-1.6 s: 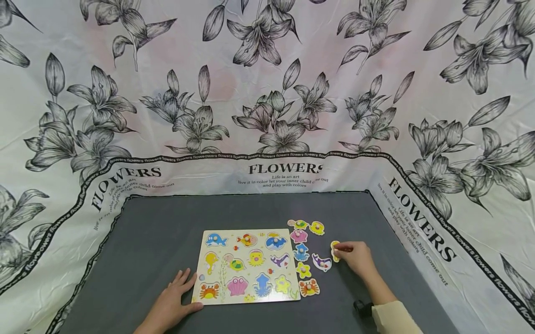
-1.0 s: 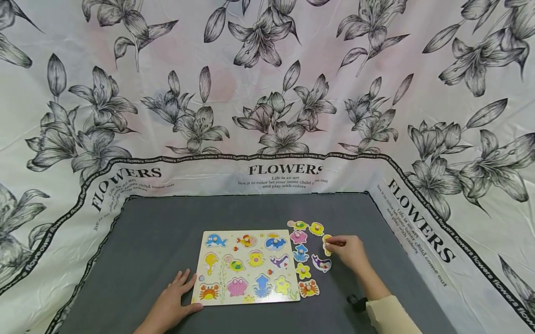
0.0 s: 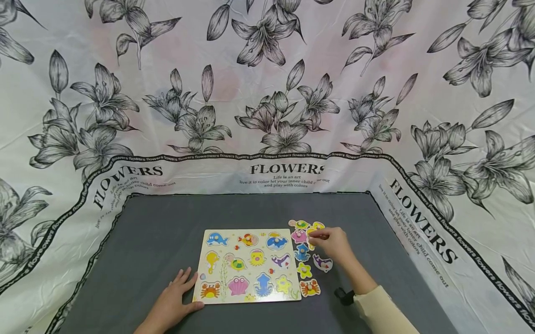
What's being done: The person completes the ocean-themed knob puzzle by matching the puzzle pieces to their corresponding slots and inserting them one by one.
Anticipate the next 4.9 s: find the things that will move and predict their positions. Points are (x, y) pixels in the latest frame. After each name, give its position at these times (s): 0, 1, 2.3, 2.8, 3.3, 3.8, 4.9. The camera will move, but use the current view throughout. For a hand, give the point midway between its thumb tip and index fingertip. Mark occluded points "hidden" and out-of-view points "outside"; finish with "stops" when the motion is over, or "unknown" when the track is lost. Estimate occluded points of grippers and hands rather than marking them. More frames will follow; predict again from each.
yellow seahorse puzzle piece: (311, 238) (294, 232) (273, 229) (267, 229) (259, 231) (253, 233) (233, 242)
right hand: (313, 236) (295, 230) (275, 229) (268, 229) (261, 230) (255, 232) (234, 240)

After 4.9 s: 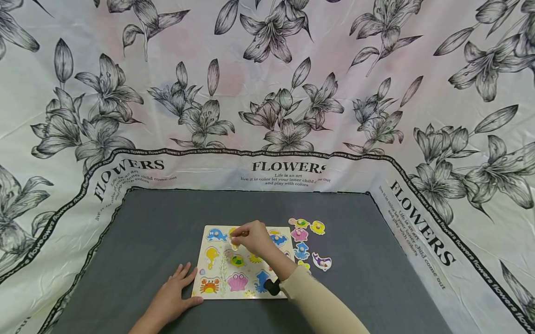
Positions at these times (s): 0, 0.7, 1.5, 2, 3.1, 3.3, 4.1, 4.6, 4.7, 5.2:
yellow seahorse puzzle piece: (234, 238) (221, 245) (213, 255) (211, 257) (210, 261) (211, 261) (211, 255) stops
right hand: (235, 237) (223, 244) (216, 251) (214, 255) (213, 257) (212, 258) (218, 245) (225, 237) (226, 236) (236, 233)

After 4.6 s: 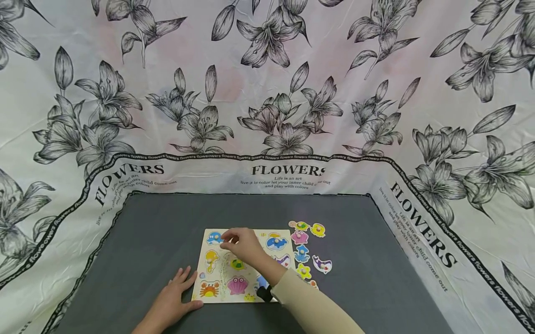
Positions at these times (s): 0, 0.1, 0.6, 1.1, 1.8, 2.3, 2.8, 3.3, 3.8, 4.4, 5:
right hand: (225, 242) (227, 241) (236, 238) (245, 236) (256, 233) (262, 232) (270, 230) (283, 223) (291, 219) (297, 218) (302, 218)

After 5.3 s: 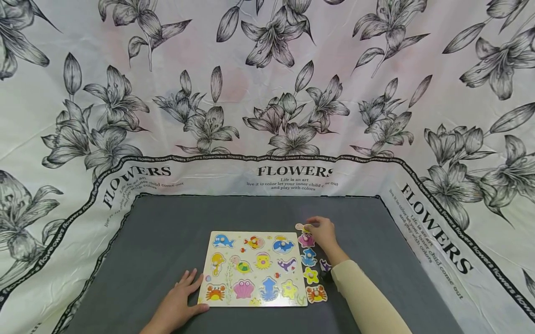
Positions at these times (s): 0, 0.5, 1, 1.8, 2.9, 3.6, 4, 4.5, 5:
green turtle puzzle piece: (306, 228) (305, 228) (305, 227) (302, 224) (287, 228) (269, 235) (260, 240) (247, 248) (242, 257)
right hand: (310, 223) (310, 226) (309, 223) (305, 220) (290, 226) (272, 233) (262, 237) (250, 246) (245, 253)

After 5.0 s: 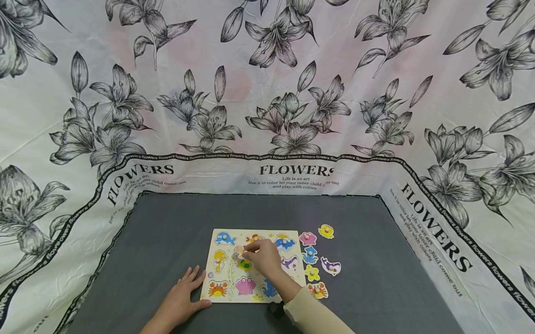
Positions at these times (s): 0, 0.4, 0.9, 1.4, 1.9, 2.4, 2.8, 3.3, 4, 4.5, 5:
right hand: (247, 251) (246, 255) (246, 258) (244, 260) (245, 258) (255, 248) (263, 242) (273, 238) (287, 235) (301, 231) (310, 227)

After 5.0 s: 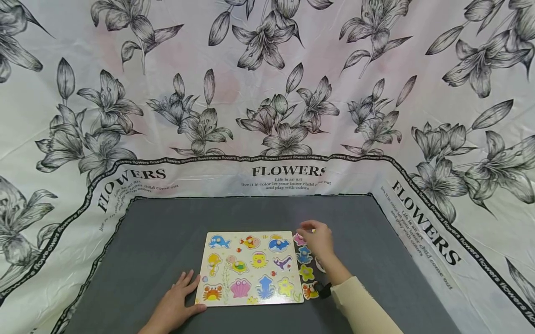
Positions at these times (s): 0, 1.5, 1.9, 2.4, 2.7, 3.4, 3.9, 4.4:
round yellow fish puzzle piece: hidden (318, 231) (319, 231) (319, 231) (319, 229) (308, 225) (296, 226) (277, 236)
right hand: (303, 227) (325, 221) (324, 227) (323, 227) (324, 225) (313, 220) (300, 222) (279, 232)

